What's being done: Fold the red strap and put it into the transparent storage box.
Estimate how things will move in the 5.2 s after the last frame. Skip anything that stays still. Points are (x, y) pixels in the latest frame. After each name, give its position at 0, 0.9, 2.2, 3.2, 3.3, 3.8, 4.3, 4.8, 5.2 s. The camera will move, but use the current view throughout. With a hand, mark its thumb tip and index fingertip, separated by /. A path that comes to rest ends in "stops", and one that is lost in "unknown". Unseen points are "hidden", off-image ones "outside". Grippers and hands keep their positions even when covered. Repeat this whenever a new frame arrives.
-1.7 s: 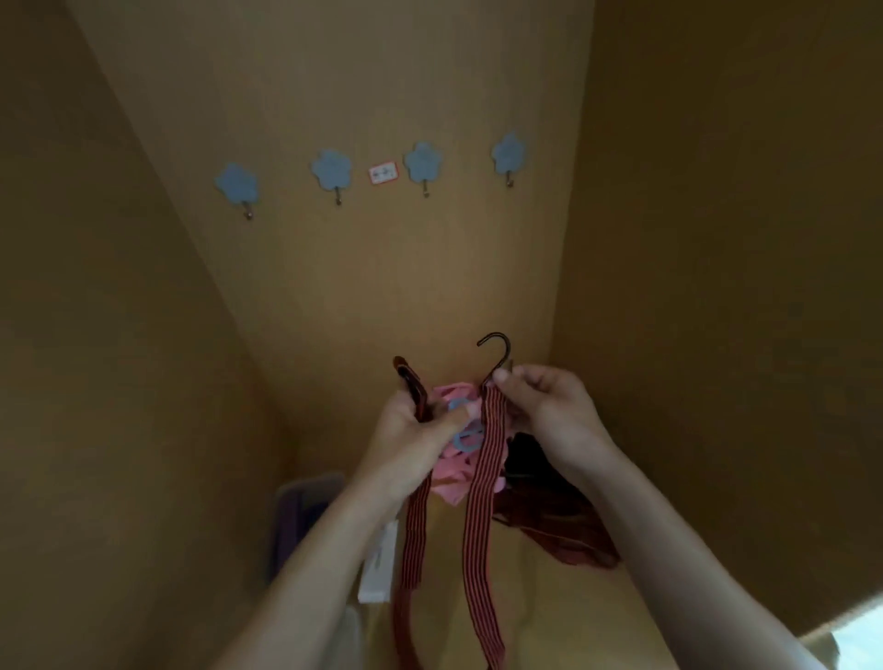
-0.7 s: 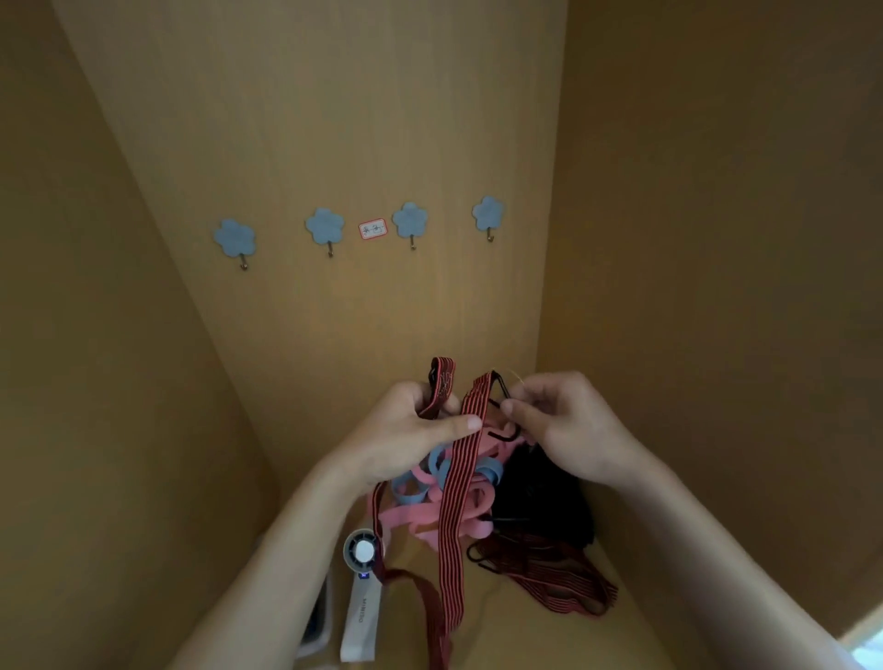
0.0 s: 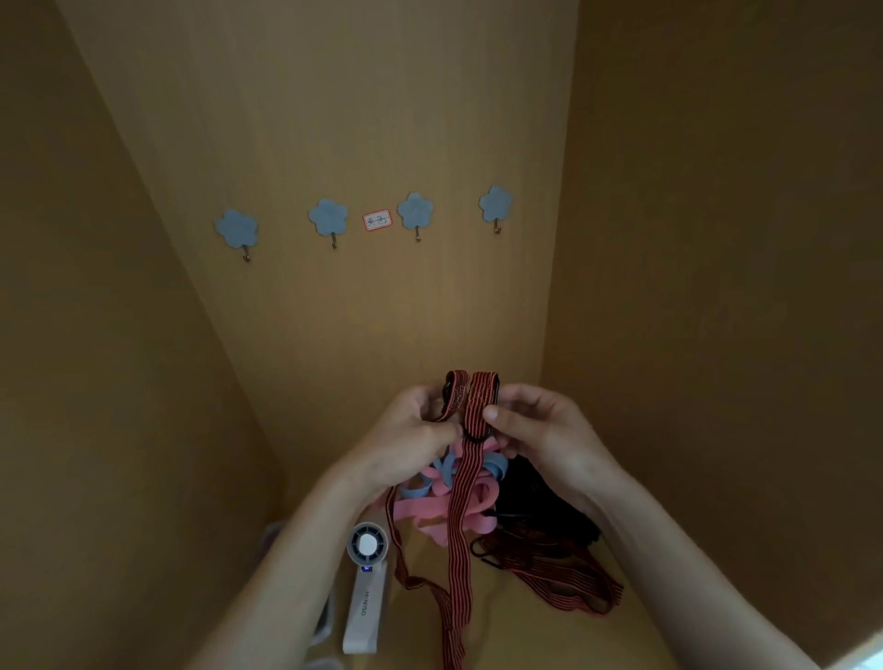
red and black striped strap with hooks: (459, 511) (474, 402) (459, 368) (492, 299) (501, 285) (531, 343) (516, 366) (498, 322) (494, 331)
left hand: (463, 430)/(479, 420) (489, 321)/(476, 308) (459, 229)/(466, 243) (470, 454)/(480, 459) (469, 476)/(479, 480) unknown
right hand: (483, 415)/(475, 408) (480, 287)/(488, 287) (497, 227)/(495, 226) (529, 122)/(521, 130) (552, 95)/(540, 104) (580, 118)/(578, 122) (557, 169)/(555, 177) (509, 169)/(501, 178) (517, 162)/(511, 170)

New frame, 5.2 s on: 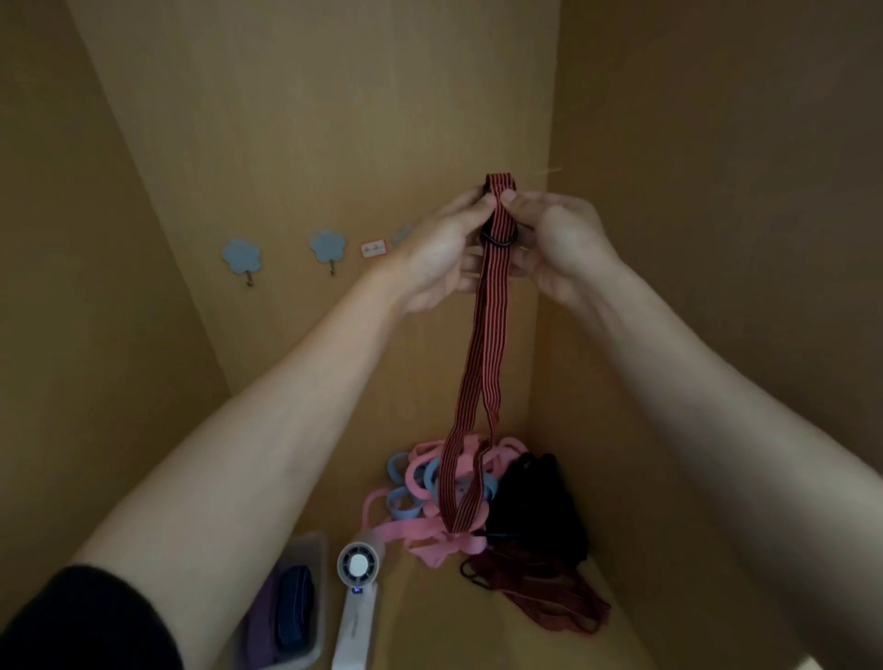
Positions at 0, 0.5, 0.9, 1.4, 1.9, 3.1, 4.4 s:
red and black striped strap with hooks: (483, 352) (478, 356) (466, 344) (503, 339) (478, 355) (502, 367) (469, 381)
left hand: (498, 201)/(515, 198) (497, 217)/(496, 214) (470, 224)/(483, 218) (488, 228)/(502, 223) (472, 242)/(502, 239) (459, 533)/(476, 502) (467, 286)/(489, 288)
right hand: (502, 201)/(497, 208) (500, 214)/(507, 191) (512, 235)/(514, 222) (496, 238)/(505, 234) (478, 231)/(478, 238) (523, 189)/(518, 195) (486, 339)/(474, 315)

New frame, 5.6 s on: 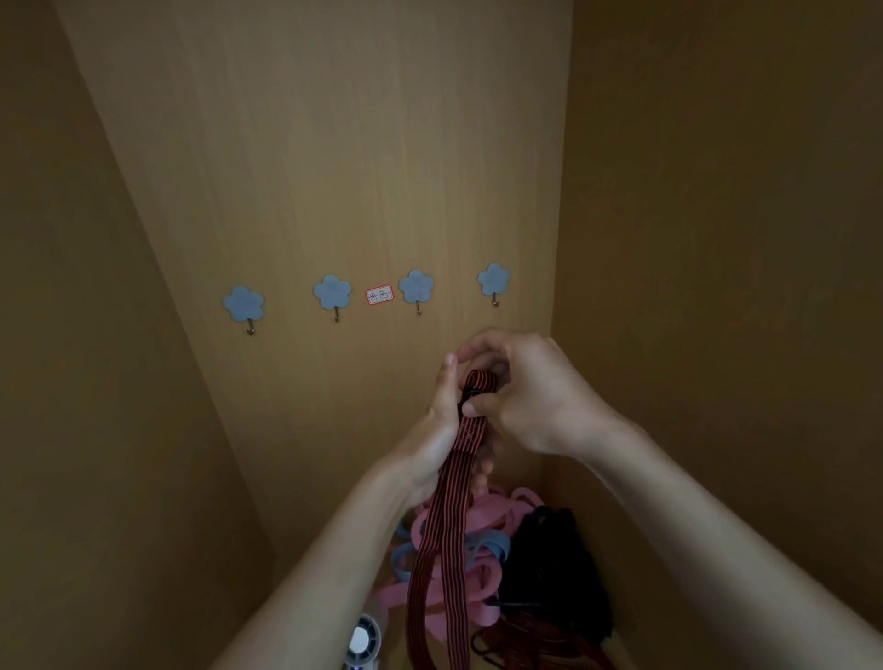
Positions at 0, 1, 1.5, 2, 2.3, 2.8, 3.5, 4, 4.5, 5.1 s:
red and black striped strap with hooks: (453, 490) (456, 492) (460, 485) (478, 471) (483, 466) (479, 459) (466, 480) (474, 481) (473, 456) (450, 492)
left hand: (456, 354)/(517, 422) (446, 356)/(493, 404) (452, 384)/(498, 442) (483, 408)/(527, 442) (478, 418)/(533, 457) (467, 424)/(506, 457) (448, 391)/(491, 439) (473, 427)/(506, 461) (454, 428)/(498, 456) (464, 454)/(468, 462)
right hand: (465, 406)/(451, 355) (463, 462)/(449, 429) (472, 393)/(466, 360) (505, 461)/(478, 433) (499, 461)/(508, 431) (510, 450)/(523, 422) (487, 464)/(475, 437) (482, 462)/(472, 441) (482, 448)/(473, 411) (449, 546)/(441, 490)

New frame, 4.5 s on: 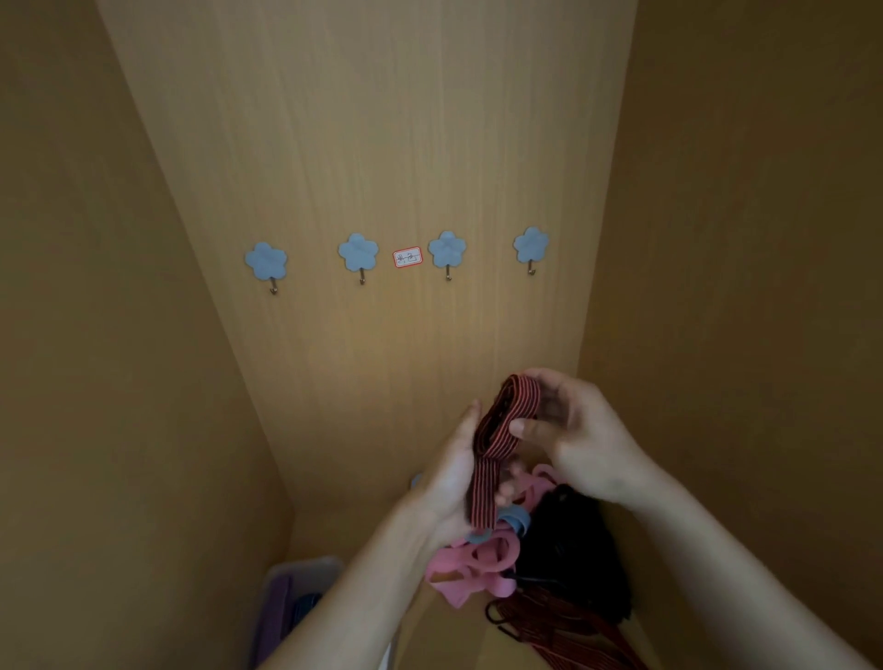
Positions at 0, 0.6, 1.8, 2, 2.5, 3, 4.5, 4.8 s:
red and black striped strap with hooks: (502, 431) (476, 467) (304, 645) (322, 669) (317, 615) (310, 617) (309, 644) (308, 648)
left hand: (483, 401)/(528, 433) (492, 429)/(496, 437) (287, 633)/(320, 628) (321, 637)/(335, 628) (329, 595)/(309, 606) (294, 638)/(303, 633) outside/(305, 599) (317, 665)/(302, 613)
right hand: (512, 424)/(504, 385) (474, 523)/(467, 465) outside/(325, 632) outside/(305, 610) outside/(320, 601) (309, 668)/(314, 594) outside/(301, 605) outside/(307, 607)

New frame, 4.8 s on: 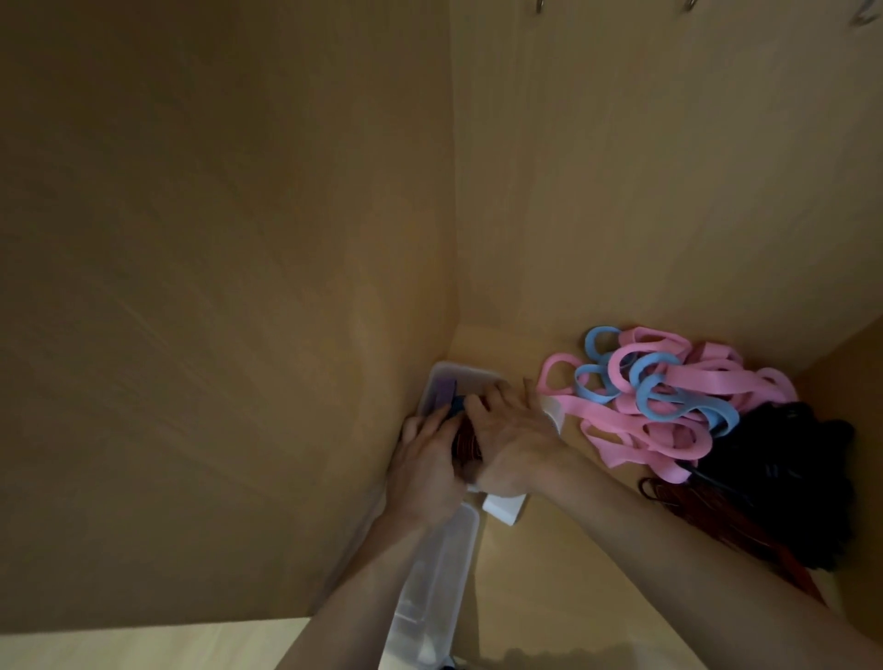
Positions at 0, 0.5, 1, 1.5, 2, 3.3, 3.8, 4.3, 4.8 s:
red and black striped strap with hooks: (468, 442) (466, 442) (483, 417) (487, 420) (486, 424) (477, 435) (483, 437) (472, 443) (472, 443)
red and black striped strap with hooks: (738, 531) (738, 531) (738, 531) (738, 531) (738, 531) (738, 531) (741, 550) (702, 568) (736, 626)
left hand: (476, 459)/(465, 411) (472, 463)/(467, 412) (467, 412)/(476, 396) (482, 404)/(489, 391) (483, 413)/(483, 419) (467, 441)/(464, 419) (481, 424)/(474, 397) (594, 576)/(606, 549) (634, 529)/(624, 479)
right hand: (461, 464)/(470, 408) (456, 464)/(463, 418) (480, 502)/(486, 444) (483, 509)/(470, 478) (470, 504)/(468, 494) (533, 529)/(515, 510) (704, 561)/(713, 544) (678, 572)/(692, 561) (801, 607)/(802, 609)

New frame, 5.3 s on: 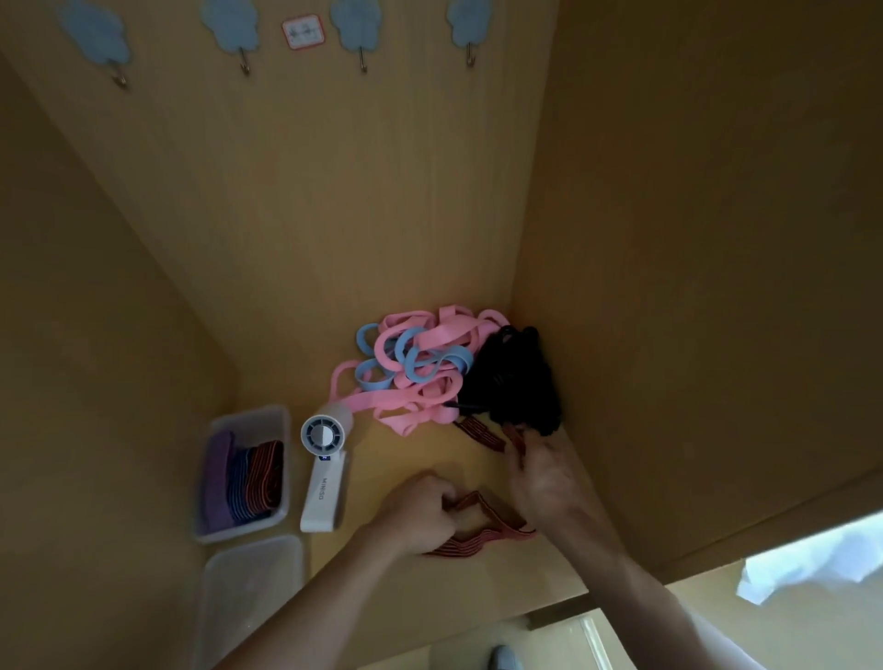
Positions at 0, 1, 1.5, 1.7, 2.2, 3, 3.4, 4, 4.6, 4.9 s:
red and black striped strap with hooks: (490, 522) (567, 448) (484, 410) (453, 398) (441, 396) (450, 393) (454, 374) (446, 391) (450, 404) (414, 414)
left hand: (483, 511)/(455, 520) (448, 361)/(462, 347) (368, 281)/(393, 269) (382, 295)/(412, 283) (375, 277)/(396, 292) (395, 264)/(405, 217) (397, 237)/(393, 195) (426, 265)/(450, 257) (425, 271)/(433, 272) (407, 289)/(413, 286)
right hand: (515, 444)/(521, 433) (539, 385)/(533, 407) (451, 291)/(452, 323) (435, 237)/(443, 285) (410, 270)/(432, 306) (426, 277)/(418, 295) (435, 241)/(418, 245) (433, 278)/(414, 275) (429, 297)/(435, 307) (456, 287)/(457, 294)

